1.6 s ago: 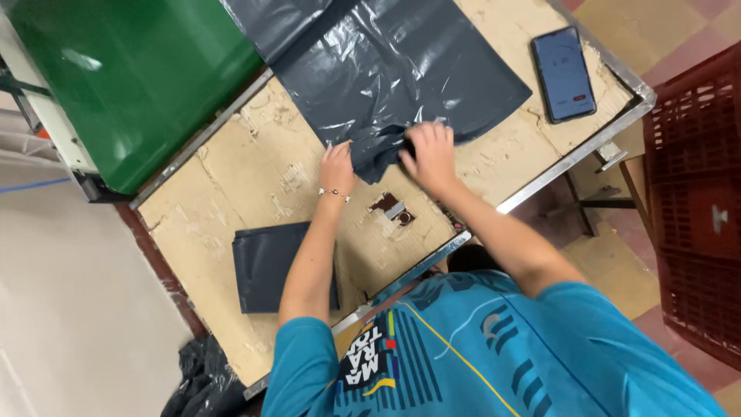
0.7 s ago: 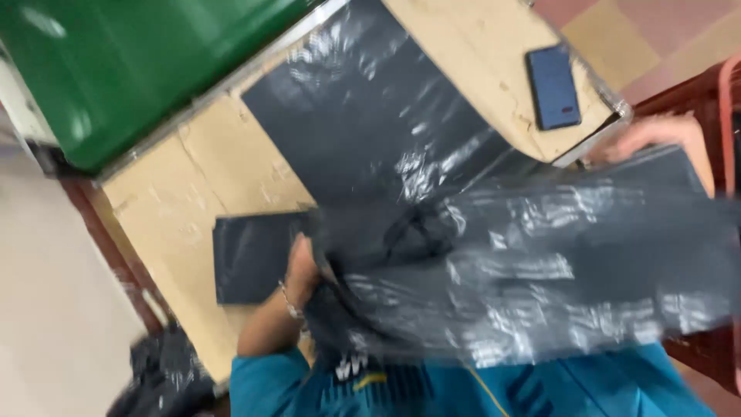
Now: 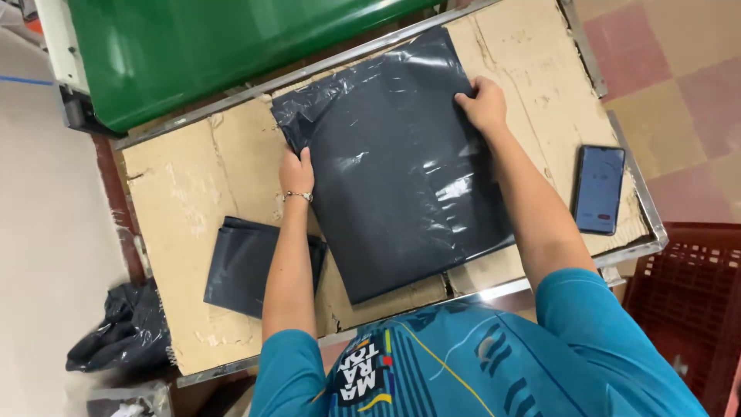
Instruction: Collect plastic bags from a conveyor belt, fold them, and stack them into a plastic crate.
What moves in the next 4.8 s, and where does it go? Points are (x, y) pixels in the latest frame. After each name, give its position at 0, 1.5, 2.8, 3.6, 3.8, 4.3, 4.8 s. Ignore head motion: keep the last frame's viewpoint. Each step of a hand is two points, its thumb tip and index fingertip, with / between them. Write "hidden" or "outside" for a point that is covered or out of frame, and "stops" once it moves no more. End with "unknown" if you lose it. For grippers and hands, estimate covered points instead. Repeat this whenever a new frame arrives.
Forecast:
dark gray plastic bag: (396, 168) (424, 214) (496, 211) (493, 228) (446, 255) (267, 273) (250, 279)
left hand: (305, 147)/(298, 150) (305, 190)/(330, 190) (434, 173)/(446, 211) (449, 214)/(439, 207) (387, 281)/(370, 271) (224, 261)/(216, 268) (262, 266)/(218, 251)
right hand: (459, 96)/(473, 97) (513, 223)/(509, 224) (504, 256)/(496, 263) (512, 249)/(523, 235) (457, 224)/(471, 215) (306, 279)/(309, 273) (279, 355)/(258, 323)

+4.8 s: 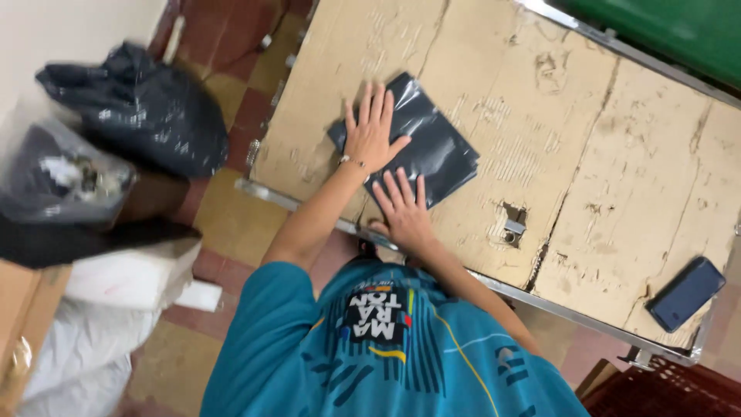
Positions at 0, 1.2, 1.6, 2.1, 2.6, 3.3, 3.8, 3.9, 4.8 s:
dark gray plastic bag: (411, 141) outside outside outside outside hidden hidden hidden hidden
dark gray plastic bag: hidden hidden hidden hidden hidden hidden outside outside (495, 6)
left hand: (408, 140)/(390, 93) (666, 387)/(702, 329) outside outside (557, 352)/(555, 349) (463, 145)/(463, 145) (483, 12)/(477, 20) outside (402, 161)/(401, 178)
right hand: (366, 225)/(372, 184) outside outside outside outside (580, 213)/(579, 205) (646, 80)/(633, 74) (660, 56)/(642, 51) (503, 159)/(484, 159)

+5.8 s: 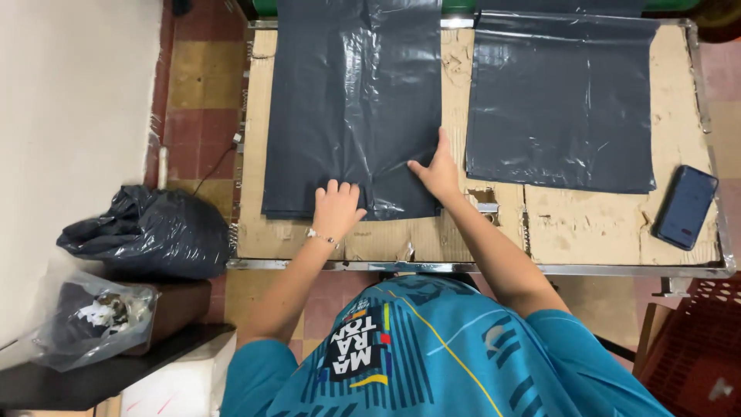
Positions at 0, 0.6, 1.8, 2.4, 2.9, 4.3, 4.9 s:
dark gray plastic bag: (354, 104) (386, 125) (398, 103) (398, 92) (393, 125) (397, 198) (356, 197)
dark gray plastic bag: (562, 98) (562, 98) (562, 98) (562, 98) (562, 98) (562, 98) (539, 86)
left hand: (363, 216)/(354, 190) (269, 260)/(282, 236) (311, 125)/(303, 127) (408, 113)/(395, 101) (288, 97)/(327, 100) (351, 171)/(366, 198) (336, 176)/(320, 155)
right hand: (411, 161)/(442, 128) (484, 205)/(453, 185) (462, 55)/(468, 59) (446, 20)/(462, 16) (466, 111)/(464, 107) (419, 240)/(413, 242) (592, 178)/(603, 172)

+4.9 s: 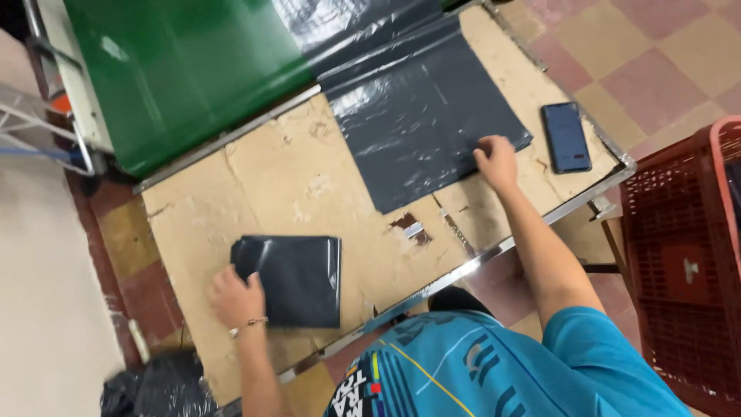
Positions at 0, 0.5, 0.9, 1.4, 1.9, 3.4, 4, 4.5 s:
dark gray plastic bag: (405, 93) (387, 69) (387, 61) (420, 111) (453, 177) (419, 189) (418, 197) (428, 190)
left hand: (262, 272)/(237, 263) (413, 211)/(396, 183) (423, 209)/(393, 180) (405, 253)/(399, 243) (394, 207)/(388, 196) (316, 162)/(357, 162) (350, 187)/(337, 182) (398, 237)/(368, 208)
right hand: (475, 151)/(480, 142) (494, 136)/(520, 120) (487, 105)/(494, 106) (597, 139)/(597, 117) (642, 113)/(661, 92) (449, 90)/(446, 79) (504, 174)/(491, 173) (474, 219)/(460, 196)

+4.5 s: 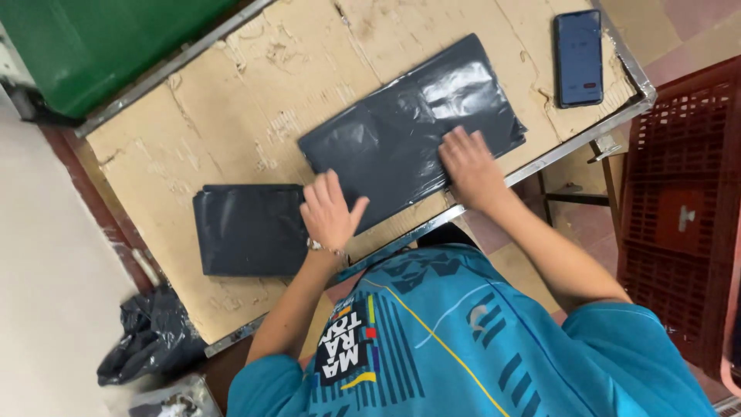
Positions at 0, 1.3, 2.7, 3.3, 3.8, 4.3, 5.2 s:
dark gray plastic bag: (411, 130) (480, 122) (249, 223) (254, 227) (294, 249) (634, 226) outside
left hand: (367, 199)/(330, 169) (425, 103)/(406, 93) (206, 225)/(184, 228) (226, 209)/(195, 210) (291, 232)/(284, 218) (593, 231)/(549, 122) outside
right hand: (454, 173)/(438, 148) (496, 170)/(500, 156) (292, 214)/(294, 180) (292, 304)/(259, 283) (304, 257)/(294, 190) (705, 272)/(708, 243) outside

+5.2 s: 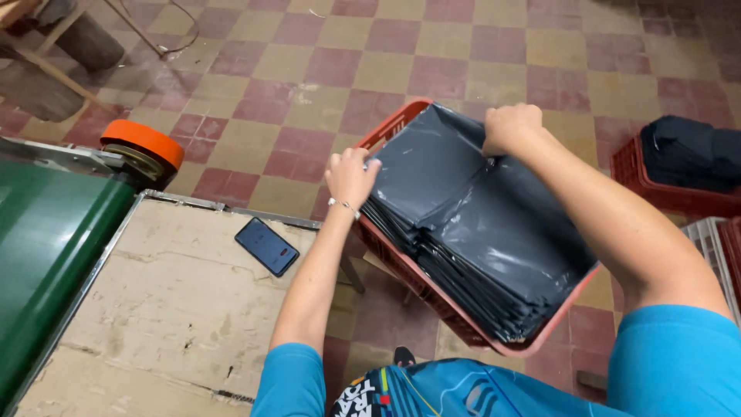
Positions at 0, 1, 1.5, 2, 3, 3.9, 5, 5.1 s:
dark gray plastic bag: hidden hidden outside outside (101, 307) stops
left hand: (379, 164)/(368, 157) (313, 264)/(309, 252) outside outside outside outside outside outside
right hand: (481, 148)/(495, 124) (424, 155)/(421, 114) (124, 309)/(132, 305) (103, 292)/(108, 298) outside outside outside outside

